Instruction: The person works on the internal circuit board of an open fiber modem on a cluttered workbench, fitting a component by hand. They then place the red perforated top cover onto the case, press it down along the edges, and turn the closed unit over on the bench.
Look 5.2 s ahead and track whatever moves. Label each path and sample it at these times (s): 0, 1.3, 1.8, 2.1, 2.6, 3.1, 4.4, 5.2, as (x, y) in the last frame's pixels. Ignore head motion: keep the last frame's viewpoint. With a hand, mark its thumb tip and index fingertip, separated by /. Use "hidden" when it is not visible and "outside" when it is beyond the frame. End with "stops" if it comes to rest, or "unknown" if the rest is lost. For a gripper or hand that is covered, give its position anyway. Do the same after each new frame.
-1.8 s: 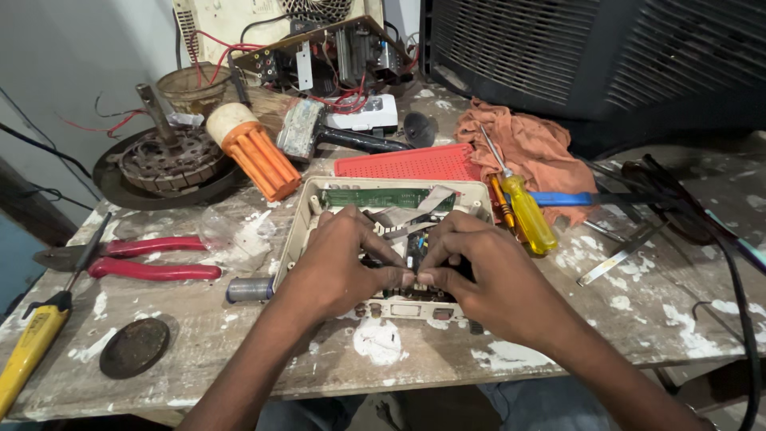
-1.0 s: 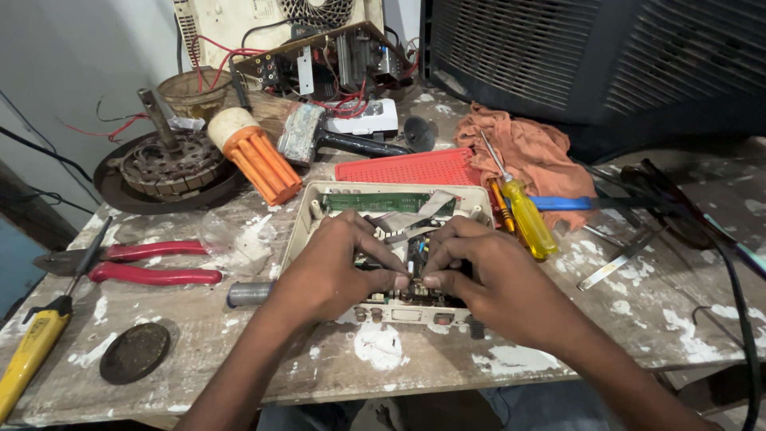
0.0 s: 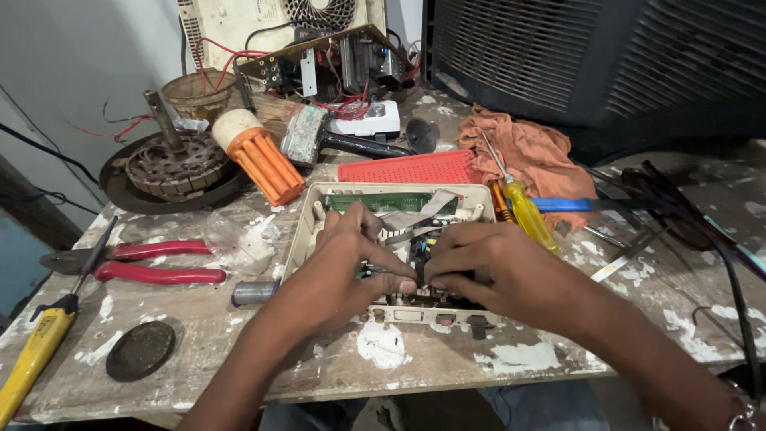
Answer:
left hand: (407, 296)/(414, 278) (405, 321)/(405, 304) (411, 315)/(400, 306) (406, 314)/(400, 306) (404, 317)/(398, 300) (397, 330)/(396, 300) (404, 336)/(409, 296) (406, 336)/(407, 298)
right hand: (442, 293)/(427, 277) (474, 281)/(431, 275) (481, 293)/(430, 275) (455, 297)/(434, 277) (459, 283)/(434, 277) (457, 284)/(433, 279) (457, 291)/(435, 278) (446, 286)/(442, 276)

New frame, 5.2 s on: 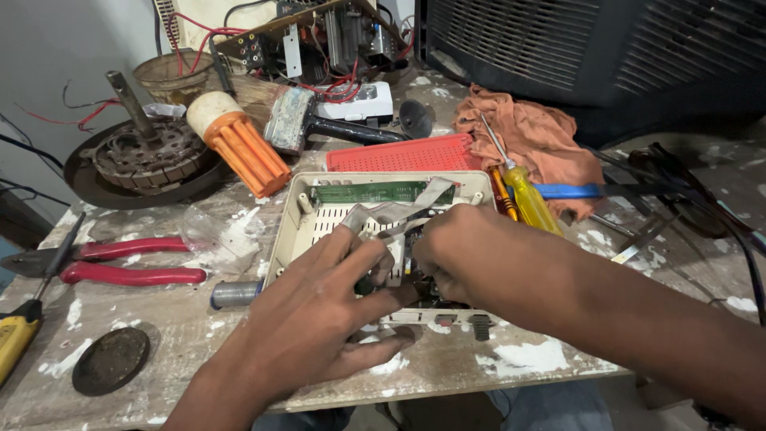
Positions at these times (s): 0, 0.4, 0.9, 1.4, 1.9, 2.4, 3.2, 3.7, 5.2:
left hand: (403, 344)/(404, 301) (399, 347)/(398, 304) (399, 344)/(396, 300) (401, 341)/(403, 299) (405, 340)/(399, 293) (407, 341)/(406, 299) (404, 346)/(405, 301) (407, 342)/(401, 297) (372, 338)/(372, 292)
right hand: (447, 287)/(442, 275) (446, 285)/(445, 272) (440, 282)/(437, 268) (445, 281)/(436, 267) (445, 283)/(424, 259) (447, 287)/(424, 266) (437, 283)/(423, 266) (444, 281)/(422, 267) (448, 283)/(427, 273)

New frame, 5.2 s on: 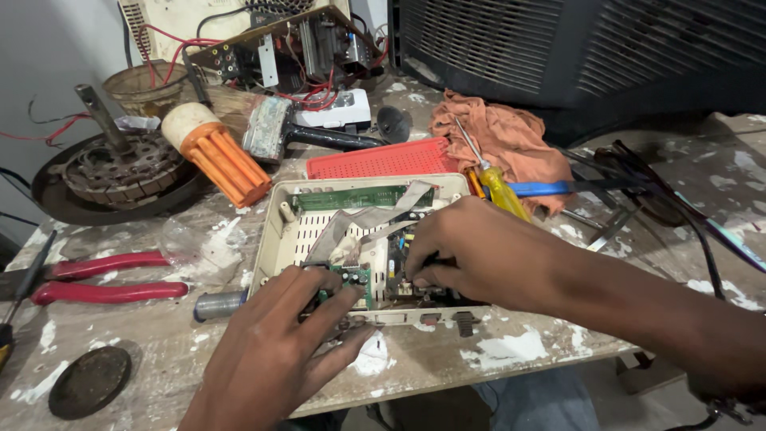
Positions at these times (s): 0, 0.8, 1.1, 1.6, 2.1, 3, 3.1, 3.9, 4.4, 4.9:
left hand: (358, 340)/(356, 295) (365, 341)/(355, 297) (379, 344)/(374, 299) (397, 344)/(397, 298) (399, 337)/(394, 293) (397, 336)/(404, 288) (396, 337)/(405, 288) (395, 336)/(390, 294) (397, 336)/(388, 288) (402, 336)/(390, 285)
right hand: (429, 282)/(409, 273) (458, 249)/(443, 227) (451, 278)/(432, 266) (429, 279)/(409, 265) (426, 273)/(409, 258) (430, 273)/(406, 256) (427, 273)/(405, 256) (422, 279)/(405, 263) (425, 282)/(401, 264) (427, 280)/(401, 268)

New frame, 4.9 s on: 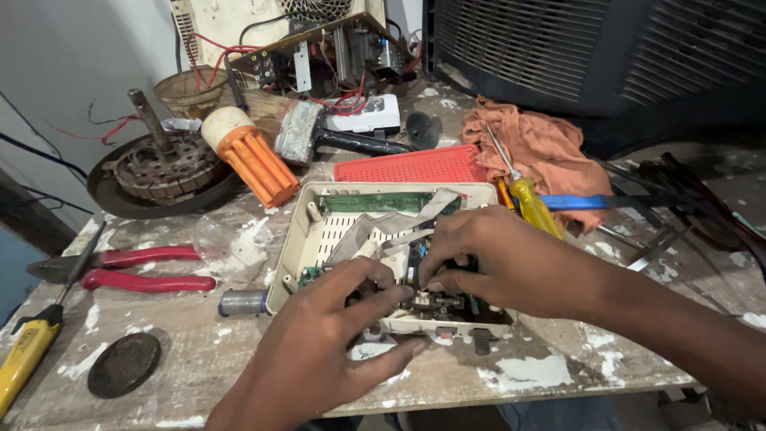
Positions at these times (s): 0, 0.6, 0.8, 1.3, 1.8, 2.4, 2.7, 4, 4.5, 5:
left hand: (413, 350)/(404, 297) (397, 288)/(397, 277) (406, 298)/(401, 274) (390, 298)/(401, 283) (389, 299)/(396, 287) (386, 294)/(400, 286) (388, 294)/(397, 279) (387, 305)/(394, 283) (380, 301)/(390, 286) (385, 296)/(394, 281)
right hand: (443, 293)/(417, 279) (438, 294)/(419, 284) (445, 296)/(418, 283) (440, 302)/(436, 286) (422, 290)/(423, 273) (437, 285)/(425, 273) (439, 284)/(427, 278) (428, 309)/(429, 294) (467, 314)/(432, 305) (485, 315)/(418, 299)

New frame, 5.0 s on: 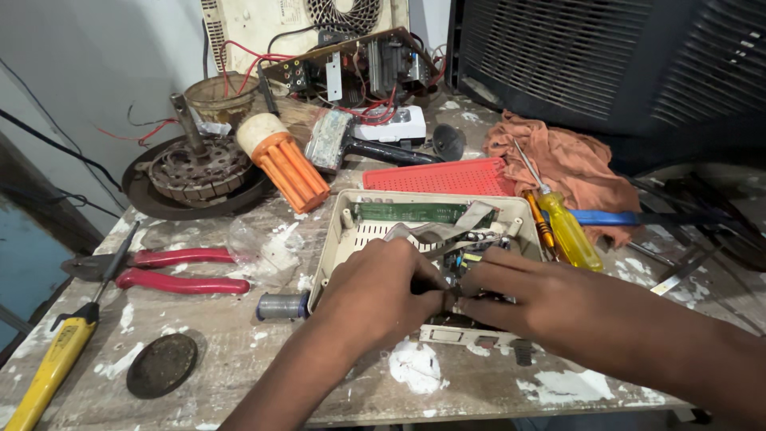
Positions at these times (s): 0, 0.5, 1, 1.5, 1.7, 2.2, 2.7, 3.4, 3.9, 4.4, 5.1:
left hand: (437, 304)/(443, 290) (439, 304)/(441, 288) (435, 307)/(443, 288) (438, 307)/(437, 288) (439, 306)/(437, 289) (444, 305)/(438, 287) (452, 309)/(438, 289) (440, 304)/(446, 293) (440, 304)/(437, 297) (457, 319)/(457, 308) (448, 334)/(442, 315)
right hand: (534, 327)/(466, 308) (529, 325)/(466, 309) (511, 345)/(487, 319) (475, 309)/(465, 296) (470, 300)/(462, 287) (467, 301)/(469, 288) (470, 304)/(471, 288) (475, 285)/(465, 287) (482, 299)/(464, 287) (483, 301)/(473, 288) (482, 302)/(468, 292)

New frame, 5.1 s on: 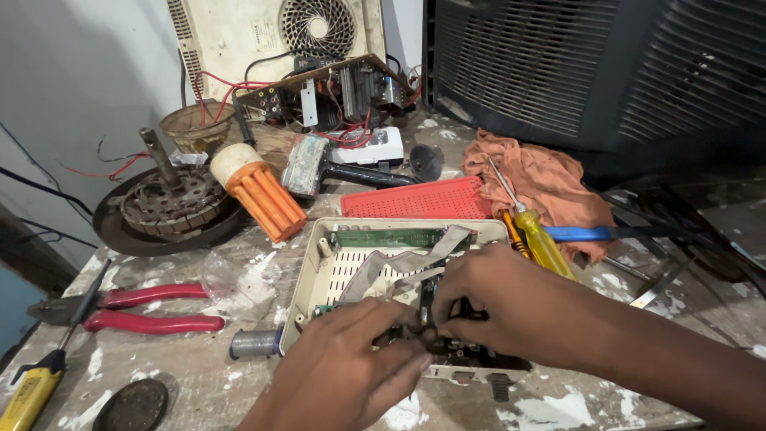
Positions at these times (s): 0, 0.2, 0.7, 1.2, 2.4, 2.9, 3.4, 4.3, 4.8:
left hand: (418, 373)/(412, 352) (418, 378)/(409, 352) (420, 381)/(420, 348) (418, 381)/(414, 355) (421, 391)/(420, 357) (425, 393)/(420, 356) (428, 408)/(423, 353) (422, 423)/(428, 361) (418, 426)/(428, 360)
right hand: (451, 337)/(437, 327) (454, 336)/(434, 319) (454, 338)/(442, 323) (478, 348)/(446, 336) (492, 342)/(449, 331) (462, 328)/(419, 302) (454, 334)/(435, 319) (453, 347)/(445, 332) (465, 341)/(439, 318)

